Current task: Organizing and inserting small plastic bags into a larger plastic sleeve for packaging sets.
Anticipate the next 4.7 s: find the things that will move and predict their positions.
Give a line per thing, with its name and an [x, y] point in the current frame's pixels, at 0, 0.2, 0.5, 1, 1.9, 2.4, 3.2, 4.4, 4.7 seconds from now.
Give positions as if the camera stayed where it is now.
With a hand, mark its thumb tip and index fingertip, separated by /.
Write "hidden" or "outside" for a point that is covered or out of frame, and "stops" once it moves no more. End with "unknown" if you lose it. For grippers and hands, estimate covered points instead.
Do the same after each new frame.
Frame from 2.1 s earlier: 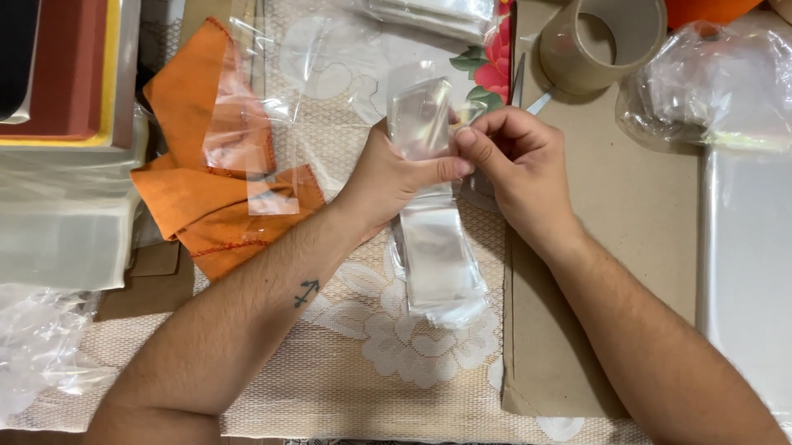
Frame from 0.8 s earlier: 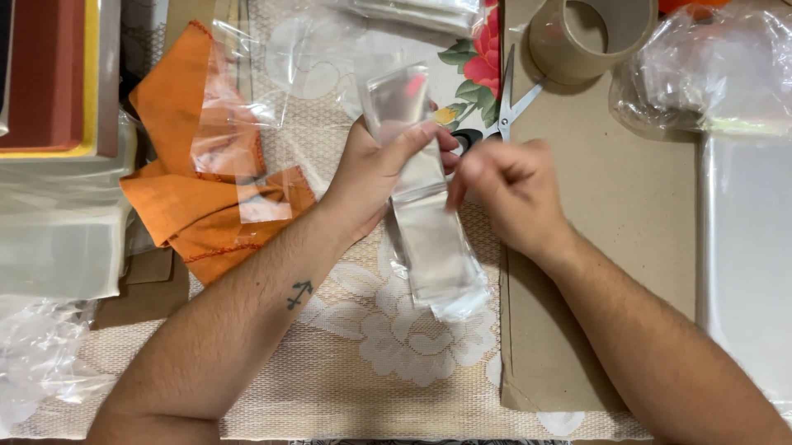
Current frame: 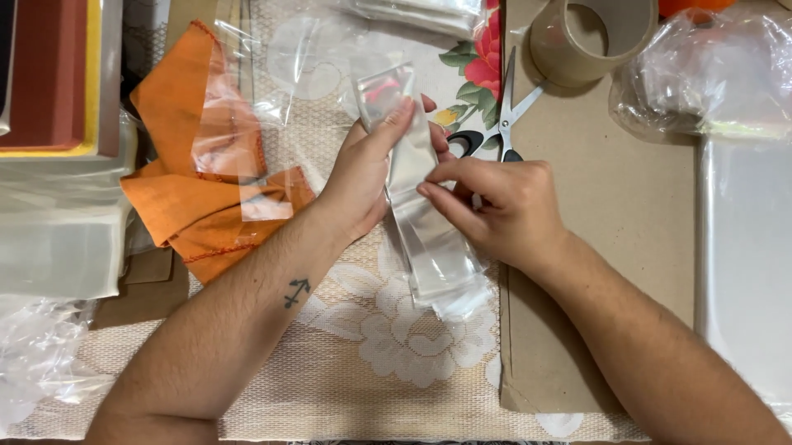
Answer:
single small clear plastic bag: hidden hidden hidden hidden [409, 115] [411, 114] [424, 102] [583, 156] [611, 169]
left hand: [408, 99]/[432, 105] [409, 101]/[431, 105] [412, 102]/[434, 105] [411, 103]/[433, 104] [379, 86]/[443, 115] [417, 102]/[437, 97] [389, 82]/[427, 94] [425, 116]/[439, 111] [438, 104]/[463, 104]
right hand: [426, 183]/[428, 180] [420, 192]/[414, 179] [431, 180]/[415, 170] [425, 171]/[420, 165] [442, 160]/[439, 153] [448, 156]/[446, 155] [451, 147]/[449, 139] [622, 165]/[631, 161] [520, 194]/[550, 137]

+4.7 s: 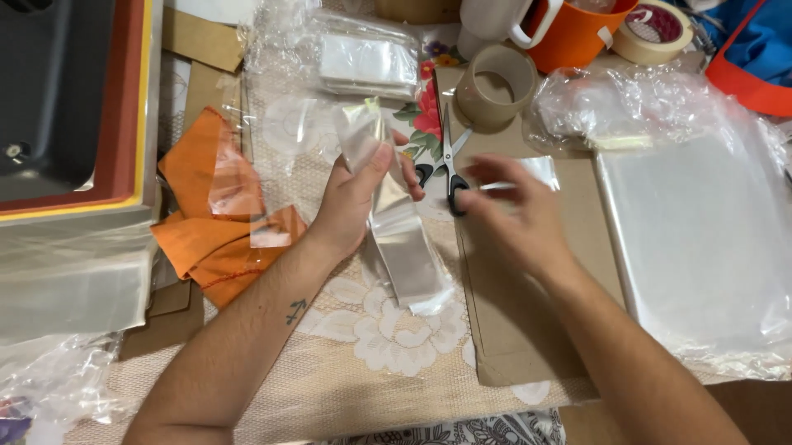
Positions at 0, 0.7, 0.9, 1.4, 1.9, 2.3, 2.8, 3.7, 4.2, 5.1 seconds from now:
stack of small clear plastic bags: [394, 210] [379, 195] [381, 198] [376, 194] [389, 202] [386, 214] [389, 233] [435, 246] [449, 275] [421, 221]
left hand: [388, 143]/[407, 142] [363, 117]/[385, 112] [359, 115]/[386, 110] [364, 113]/[388, 105] [387, 135]/[393, 113] [380, 141]/[381, 127] [373, 137]/[399, 131] [457, 281]/[458, 155] [445, 341]/[486, 205] [425, 175]/[398, 167]
right hand: [459, 202]/[475, 160] [396, 264]/[389, 255] [408, 257]/[389, 246] [384, 224]/[356, 223] [402, 222]/[388, 230] [396, 239]/[383, 248] [394, 223]/[374, 230] [410, 274]/[403, 271] [432, 258]/[415, 252] [412, 198]/[427, 185]

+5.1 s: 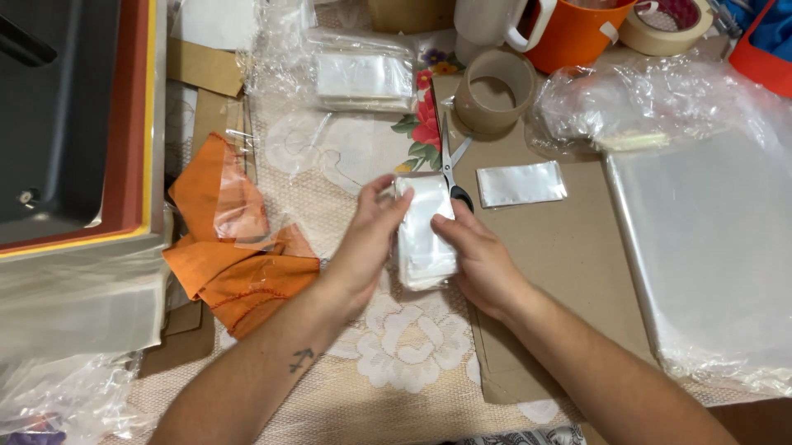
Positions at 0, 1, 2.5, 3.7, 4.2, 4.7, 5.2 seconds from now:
stack of small clear plastic bags: [424, 231] [372, 176] [399, 240] [403, 253] [393, 238] [447, 197] [449, 198]
large clear plastic sleeve: [312, 185] [312, 185] [312, 185] [312, 185] [314, 199] [350, 223] [354, 218]
left hand: [422, 187]/[400, 177] [361, 165]/[359, 155] [397, 260]/[391, 238] [387, 266]/[386, 241] [293, 270]/[310, 249] [348, 311]/[355, 293] [366, 301]/[371, 283]
right hand: [413, 209]/[433, 193] [373, 195]/[389, 171] [410, 249]/[419, 222] [411, 265]/[400, 221] [417, 249]/[402, 231] [451, 199]/[456, 187] [451, 197]/[457, 187]

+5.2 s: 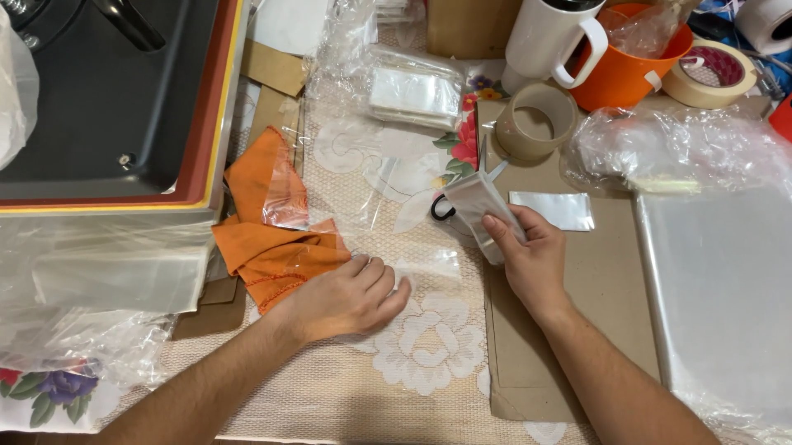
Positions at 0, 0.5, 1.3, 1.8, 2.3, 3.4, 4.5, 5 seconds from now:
stack of small clear plastic bags: [484, 215] [485, 215] [484, 218] [484, 217] [483, 216] [485, 217] [507, 205] [506, 205]
large clear plastic sleeve: [390, 222] [403, 244] [398, 237] [402, 232] [400, 217] [396, 212] [419, 264] [414, 253]
left hand: [393, 301]/[400, 284] [402, 203]/[407, 167] [401, 174]/[408, 165] [414, 201]/[419, 172] [408, 289]/[432, 270] [413, 247]/[404, 250] [440, 319]/[427, 301] [424, 289]/[436, 277]
right hand: [486, 215]/[492, 206] [486, 214]/[492, 206] [487, 221]/[492, 211] [487, 219]/[492, 209] [485, 214]/[491, 207] [487, 217]/[493, 208] [509, 202]/[511, 195] [507, 202]/[510, 194]

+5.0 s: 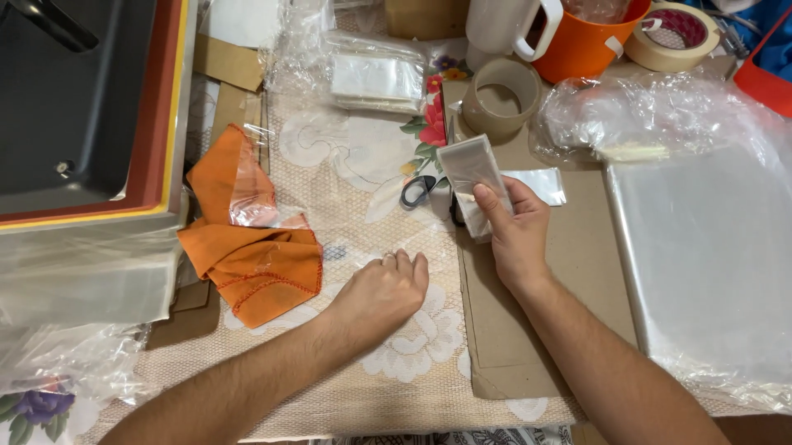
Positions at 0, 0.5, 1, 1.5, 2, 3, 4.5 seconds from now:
stack of small clear plastic bags: [475, 185] [473, 186] [472, 187] [473, 187] [473, 193] [476, 204] [472, 188]
large clear plastic sleeve: [386, 241] [386, 242] [387, 219] [395, 187] [403, 180] [408, 189] [377, 151]
left hand: [401, 277]/[412, 264] [401, 266]/[418, 252] [391, 230]/[396, 230] [397, 184]/[386, 192] [394, 175]/[379, 178] [382, 243]/[393, 158] [324, 190]/[295, 206]
right hand: [474, 182]/[478, 174] [472, 182]/[475, 175] [474, 184]/[477, 177] [472, 185]/[477, 178] [473, 191]/[475, 181] [475, 207]/[475, 207] [483, 192]/[488, 176]

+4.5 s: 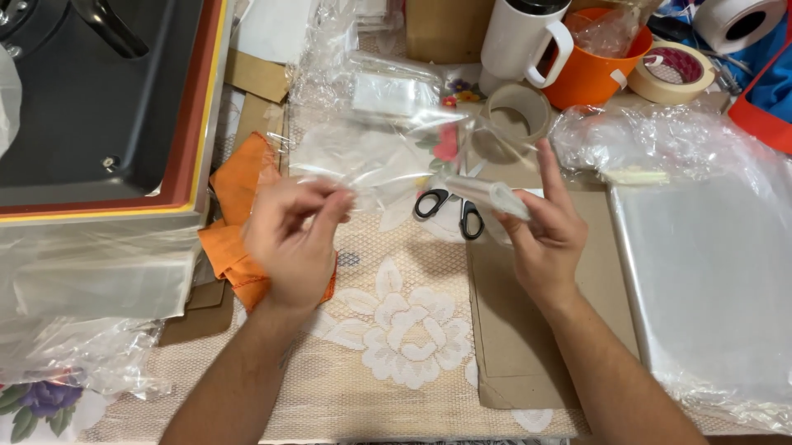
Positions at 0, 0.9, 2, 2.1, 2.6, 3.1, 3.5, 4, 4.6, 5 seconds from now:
stack of small clear plastic bags: [488, 198] [415, 305] [423, 276] [420, 282] [453, 236] [448, 204] [443, 200] [405, 225] [384, 193] [394, 219]
large clear plastic sleeve: [402, 158] [410, 251] [414, 231] [413, 231] [406, 195] [419, 192] [426, 196] [399, 201] [388, 209] [404, 234]
left hand: [353, 192]/[326, 205] [420, 223]/[435, 214] [401, 237]/[448, 206] [407, 241]/[453, 212] [391, 238]/[436, 192] [432, 272]/[495, 224] [449, 294]/[524, 246] [435, 290]/[482, 250] [398, 314]/[476, 254] [369, 196]/[361, 182]
right hand: [498, 201]/[503, 187] [439, 298]/[424, 289] [466, 264]/[439, 261] [456, 269]/[435, 265] [448, 227]/[450, 215] [460, 211]/[455, 220] [471, 215]/[456, 208] [424, 195]/[419, 188] [393, 193]/[394, 188] [381, 222]/[385, 196]

